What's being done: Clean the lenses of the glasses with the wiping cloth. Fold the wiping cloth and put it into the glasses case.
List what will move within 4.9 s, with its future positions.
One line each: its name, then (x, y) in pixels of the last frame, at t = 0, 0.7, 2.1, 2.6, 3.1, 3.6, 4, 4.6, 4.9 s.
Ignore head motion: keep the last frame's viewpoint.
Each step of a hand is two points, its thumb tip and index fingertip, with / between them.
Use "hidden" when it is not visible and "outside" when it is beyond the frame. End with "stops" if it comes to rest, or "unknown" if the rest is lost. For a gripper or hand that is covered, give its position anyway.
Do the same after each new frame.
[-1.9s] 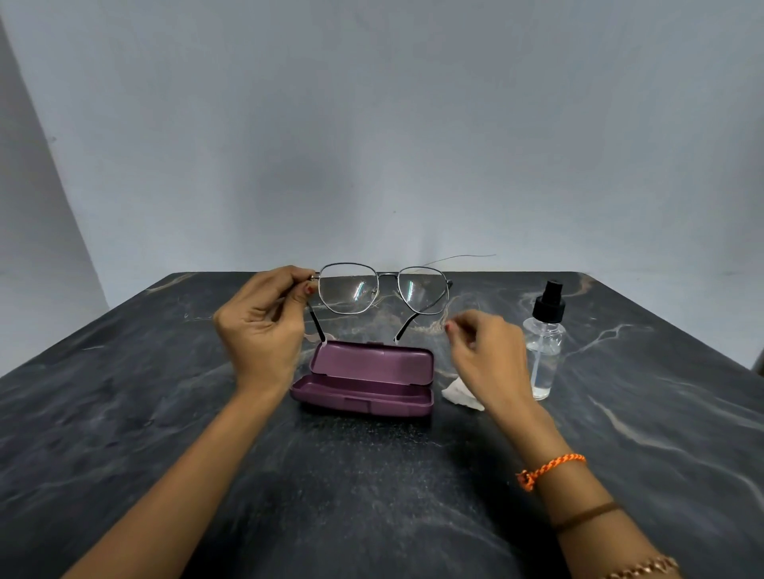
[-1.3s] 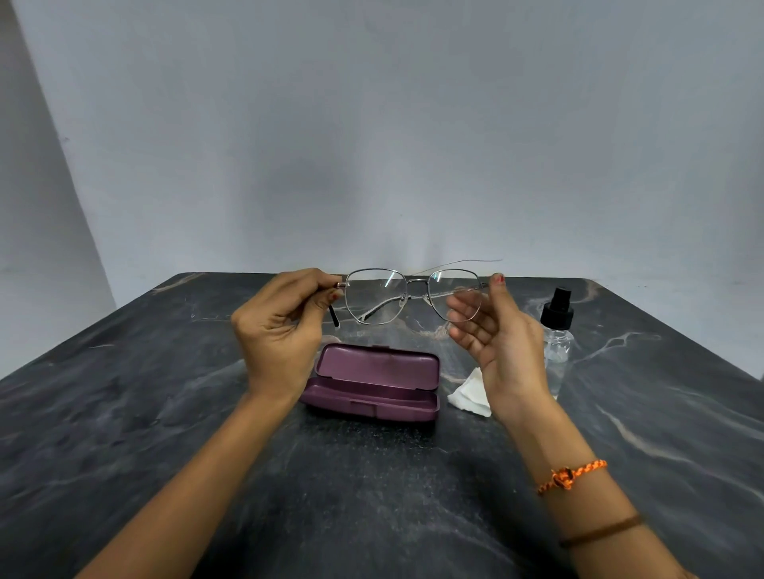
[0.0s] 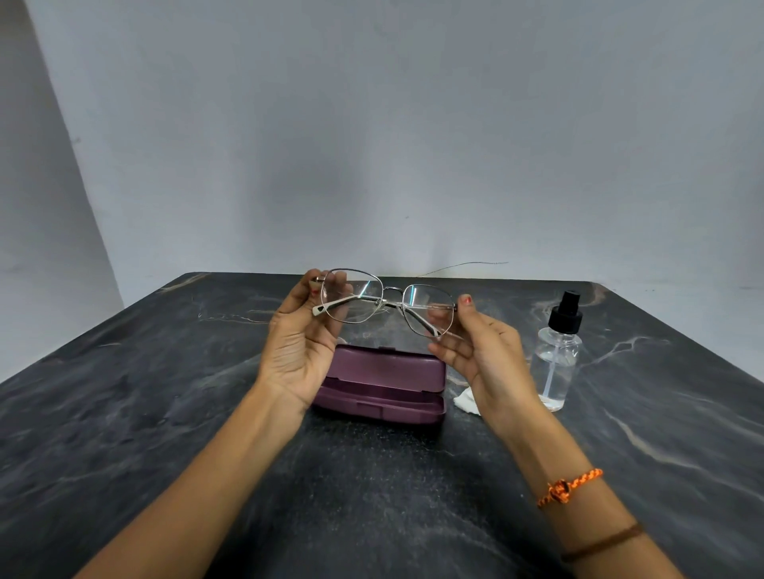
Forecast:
wire-frame glasses: (389, 302) (385, 306) (220, 409) (224, 415) stops
left hand: (332, 291)/(325, 279) (330, 296)/(328, 283) (173, 404)/(178, 390) (172, 411)/(177, 395) (175, 406)/(184, 383) (212, 319)/(205, 298) (323, 337)/(322, 311) (338, 350)/(341, 334) (339, 351)/(344, 336)
right hand: (455, 295)/(431, 309) (449, 302)/(438, 317) (287, 391)/(269, 413) (287, 395)/(288, 398) (281, 392)/(286, 397) (425, 312)/(418, 294) (471, 352)/(470, 352) (463, 393)/(484, 380) (477, 384)/(482, 380)

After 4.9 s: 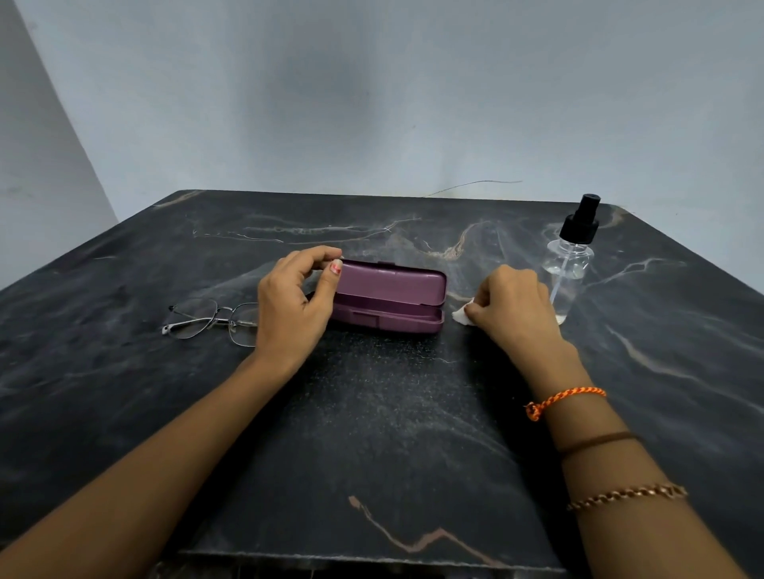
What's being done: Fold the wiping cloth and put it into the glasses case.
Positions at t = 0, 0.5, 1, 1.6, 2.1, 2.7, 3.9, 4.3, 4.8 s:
white wiping cloth: (464, 314) (471, 306) (461, 259) (373, 241) (357, 256) (374, 278) (376, 309) stops
left hand: (334, 260)/(339, 246) (338, 262)/(343, 249) (346, 255)/(344, 233) (385, 270)/(382, 231) (353, 256)/(366, 243) (325, 243)/(324, 229) (335, 290)/(339, 279) (320, 300)/(330, 285) (337, 303)/(345, 279)
right hand: (478, 299)/(483, 296) (478, 299)/(487, 301) (484, 238)/(475, 249) (390, 241)/(375, 234) (368, 276)/(367, 247) (431, 276)/(428, 257) (433, 305)/(424, 298) (421, 316)/(418, 301) (424, 317)/(417, 296)

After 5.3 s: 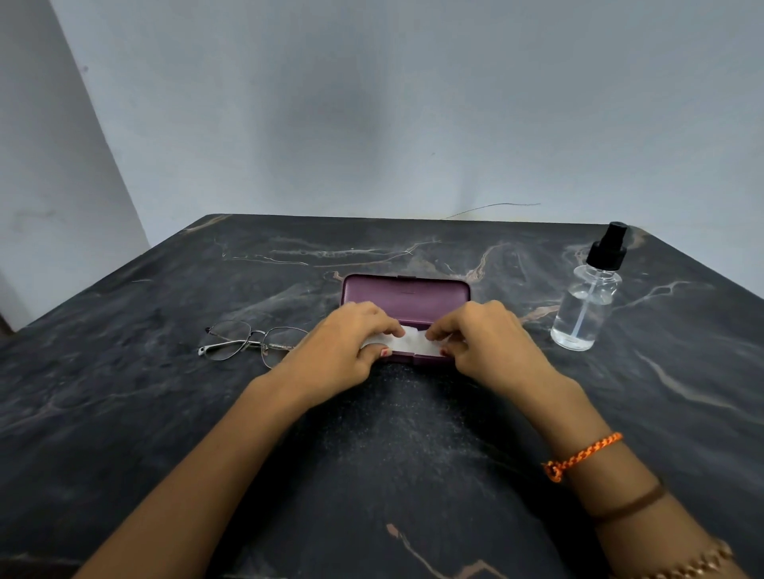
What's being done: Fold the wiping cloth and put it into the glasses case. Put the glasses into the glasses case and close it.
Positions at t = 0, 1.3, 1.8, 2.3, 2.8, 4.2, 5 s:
wire-frame glasses: (255, 343) (255, 343) (255, 343) (255, 343) (261, 343) (347, 300) (418, 320)
left hand: (386, 343)/(403, 328) (396, 350)/(399, 345) (396, 325)/(395, 312) (196, 286)/(207, 274) (191, 332)/(210, 316) (276, 276)/(283, 269) (352, 304)/(353, 292)
right hand: (449, 337)/(421, 325) (445, 353)/(446, 353) (422, 326)/(429, 319) (368, 342)/(368, 329) (333, 363)/(337, 357) (427, 306)/(426, 302) (480, 310)/(479, 313)

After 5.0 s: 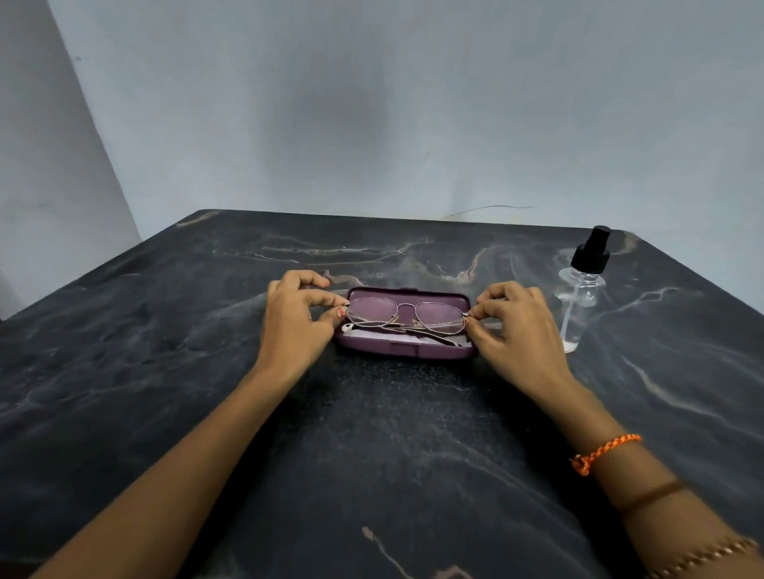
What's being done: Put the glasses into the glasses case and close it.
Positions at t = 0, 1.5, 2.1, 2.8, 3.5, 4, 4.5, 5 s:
wire-frame glasses: (406, 320) (405, 338) (405, 338) (405, 338) hidden hidden hidden hidden
purple glasses case: (406, 325) (406, 325) (406, 325) (409, 325) (407, 342) (407, 342) stops
left hand: (340, 303)/(341, 291) (342, 318)/(347, 315) (340, 319)/(347, 294) (342, 317)/(345, 299) (392, 349)/(374, 304) (378, 342)/(372, 305) (379, 366)/(375, 306) (355, 385)/(353, 331)
right hand: (467, 312)/(467, 314) (464, 327)/(461, 324) (461, 321)/(472, 274) (430, 366)/(457, 270) (435, 367)/(439, 319) (435, 358)/(439, 322) (434, 374)/(428, 328) (441, 378)/(436, 334)

